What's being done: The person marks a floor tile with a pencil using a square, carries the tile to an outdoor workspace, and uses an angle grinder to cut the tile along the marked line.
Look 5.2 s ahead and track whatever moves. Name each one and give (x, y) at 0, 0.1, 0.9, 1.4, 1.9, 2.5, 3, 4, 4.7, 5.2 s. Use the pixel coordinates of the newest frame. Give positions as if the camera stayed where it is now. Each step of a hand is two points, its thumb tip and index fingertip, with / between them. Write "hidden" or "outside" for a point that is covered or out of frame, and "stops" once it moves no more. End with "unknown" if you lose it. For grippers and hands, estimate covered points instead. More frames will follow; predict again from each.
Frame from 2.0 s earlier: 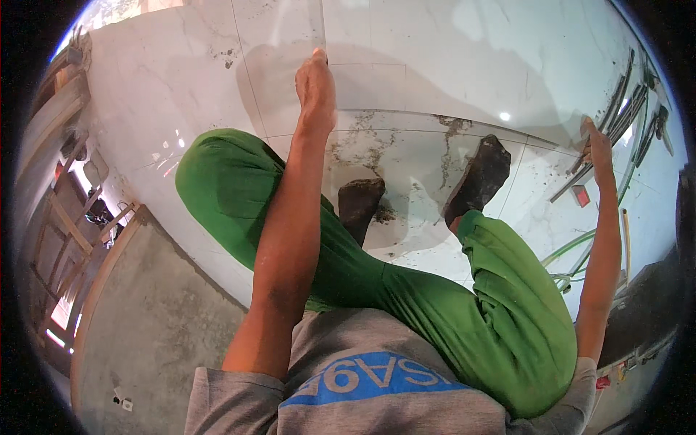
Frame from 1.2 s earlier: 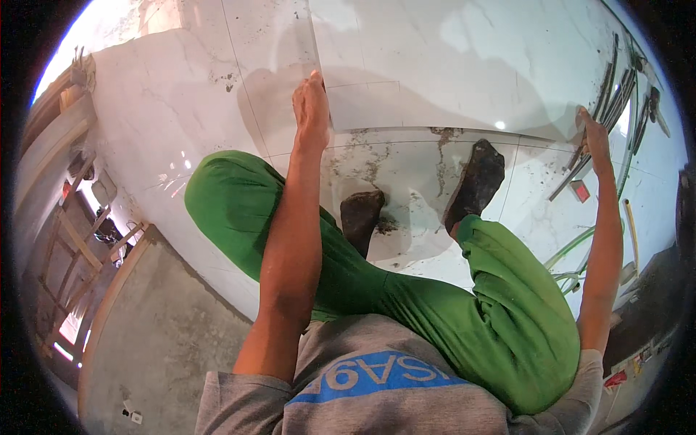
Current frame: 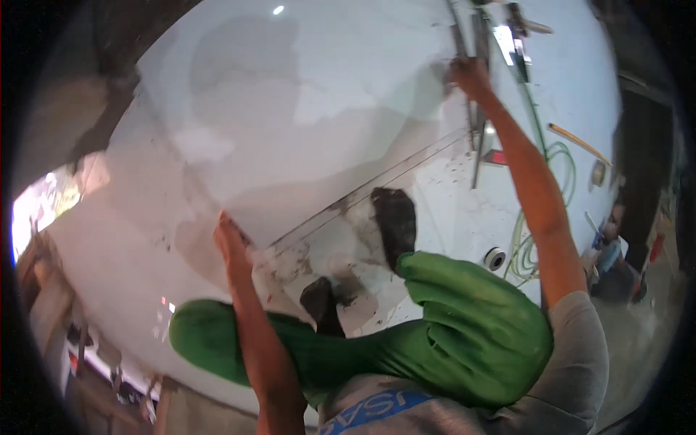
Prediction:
large white marble-pattern floor tile: (299, 103) (294, 108) (289, 105) (287, 90) (291, 92) (440, 390) outside (113, 416) hidden hidden
left hand: (221, 211)/(234, 221) (220, 214)/(231, 226) (221, 212)/(234, 230) (207, 206)/(224, 221) (177, 171)/(195, 203) outside outside (119, 396)/(131, 403) unknown
right hand: (449, 67)/(450, 68) (439, 70)/(444, 70) (433, 50)/(437, 66) (436, 58)/(444, 51) (447, 46)/(454, 66) (622, 209)/(621, 217) (624, 383)/(639, 342) unknown

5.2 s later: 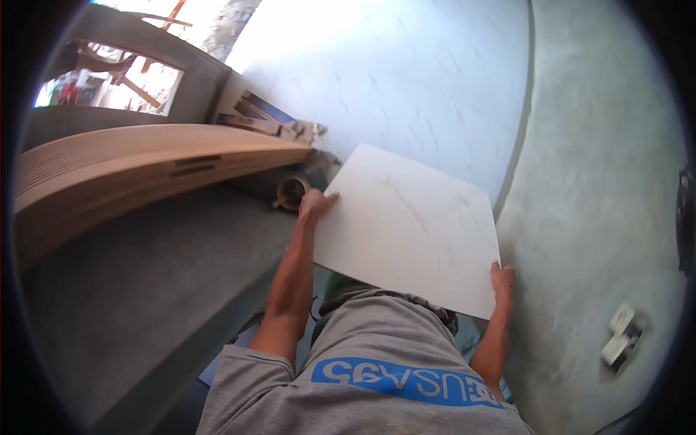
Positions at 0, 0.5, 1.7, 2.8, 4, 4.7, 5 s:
large white marble-pattern floor tile: (411, 226) (380, 98) outside outside outside outside outside
left hand: (338, 194)/(324, 200) (307, 111)/(299, 125) outside outside outside outside outside
right hand: (494, 256)/(504, 265) (475, 92)/(491, 100) outside outside outside outside outside

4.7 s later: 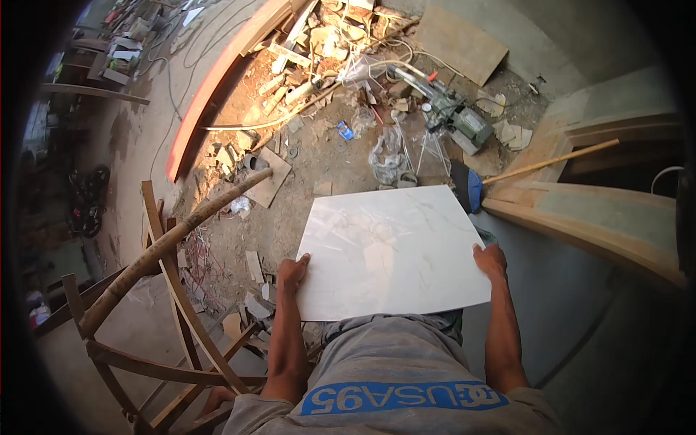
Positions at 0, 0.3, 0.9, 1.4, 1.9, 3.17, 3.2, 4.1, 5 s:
large white marble-pattern floor tile: (389, 250) (407, 220) (380, 170) (292, 131) (244, 92) (170, 75) (170, 75) (172, 31) (183, 4)
left hand: (307, 255)/(300, 270) (328, 233)/(320, 252) (313, 218)/(311, 238) (248, 196)/(251, 214) (215, 157)/(221, 172) (160, 123)/(163, 133) (159, 122)/(163, 131) (152, 58)/(152, 66) (165, 23)/(162, 30)
right hand: (477, 246)/(488, 252) (499, 213)/(514, 216) (469, 124)/(484, 127) (349, 65)/(368, 63) (277, 33)/(293, 27) (178, 37)/(186, 32) (178, 37)/(186, 32) (192, 3)/outside outside

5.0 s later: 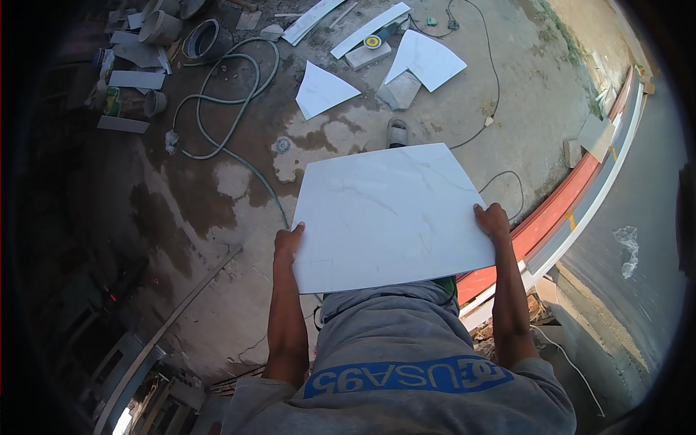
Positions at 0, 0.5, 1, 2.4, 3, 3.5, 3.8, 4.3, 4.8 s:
large white marble-pattern floor tile: (386, 217) (358, 165) (341, 155) (339, 200) (345, 175) (346, 167) (345, 158) (347, 166) (340, 153)
L-shaped white tile offcut: (427, 60) (427, 60) (427, 60) (421, 57) (396, 15) outside outside hidden hidden
left hand: (304, 225)/(295, 238) (282, 184)/(279, 199) (276, 171)/(275, 185) (269, 200)/(255, 214) (283, 214)/(254, 225) (289, 210)/(285, 227) (288, 200)/(283, 215) (288, 205)/(284, 222) (286, 198)/(284, 218)
right hand: (477, 206)/(491, 214) (430, 139)/(444, 147) (392, 123)/(401, 128) (439, 73)/(440, 74) (421, 27)/(426, 25) outside outside (411, 63)/(413, 72) (370, 112)/(377, 113)

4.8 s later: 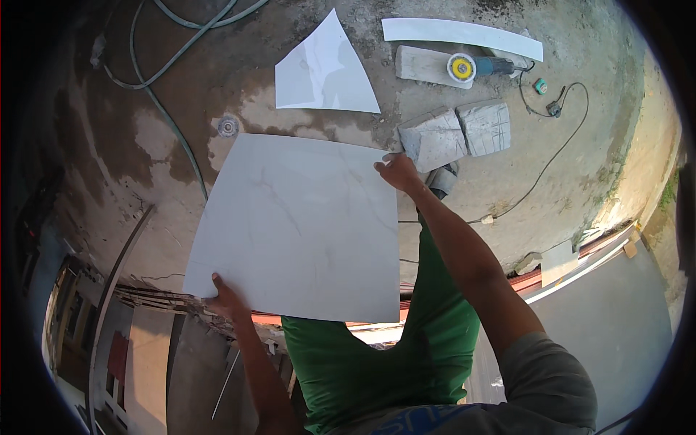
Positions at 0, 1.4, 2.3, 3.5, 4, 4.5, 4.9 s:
triangular white tile offcut: (325, 74) (436, 2) hidden outside outside outside hidden
long white tile strip: (465, 34) (465, 34) (465, 34) (470, 27) outside outside outside
left hand: (214, 274)/(209, 286) (223, 269)/(218, 282) (216, 267)/(211, 283) (207, 273)/(202, 284) (208, 265)/(199, 282) (242, 286)/(248, 277) (263, 273)/(263, 263)
right hand: (377, 164)/(386, 163) (464, 14)/(464, 13) (445, 195)/(444, 200) (457, 22)/(455, 26) unknown

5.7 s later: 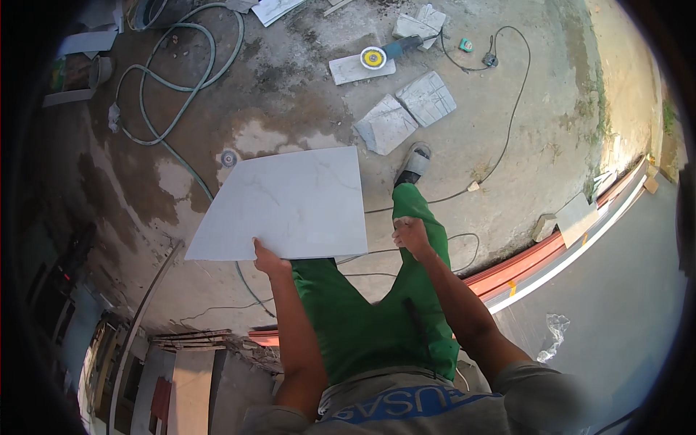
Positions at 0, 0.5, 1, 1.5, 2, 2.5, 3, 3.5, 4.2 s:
large white marble-pattern floor tile: (288, 204) (279, 208) (284, 210) (293, 212) (281, 219) (277, 210) (287, 206) (285, 207) (263, 243)
blue angle grinder with yellow disc: (389, 51) (389, 51) (389, 51) (394, 54) (530, 158) (491, 124) (475, 103) (469, 107) (469, 107)
left hand: (256, 237)/(263, 234) (260, 232)/(259, 236) (259, 239)/(261, 243) (251, 246)/(249, 258) (237, 264)/(238, 269) (237, 248)/(237, 256) (247, 238)/(249, 237) (264, 230)/(259, 231) (254, 294)/(248, 290)
right hand: (397, 219)/(394, 227) (427, 227)/(425, 232) (424, 116)/(429, 105) (399, 51)/(396, 35) (532, 180)/(539, 172) (482, 143)/(491, 142) (474, 130)/(487, 119) (394, 206)/(397, 196) (365, 180)/(370, 179)

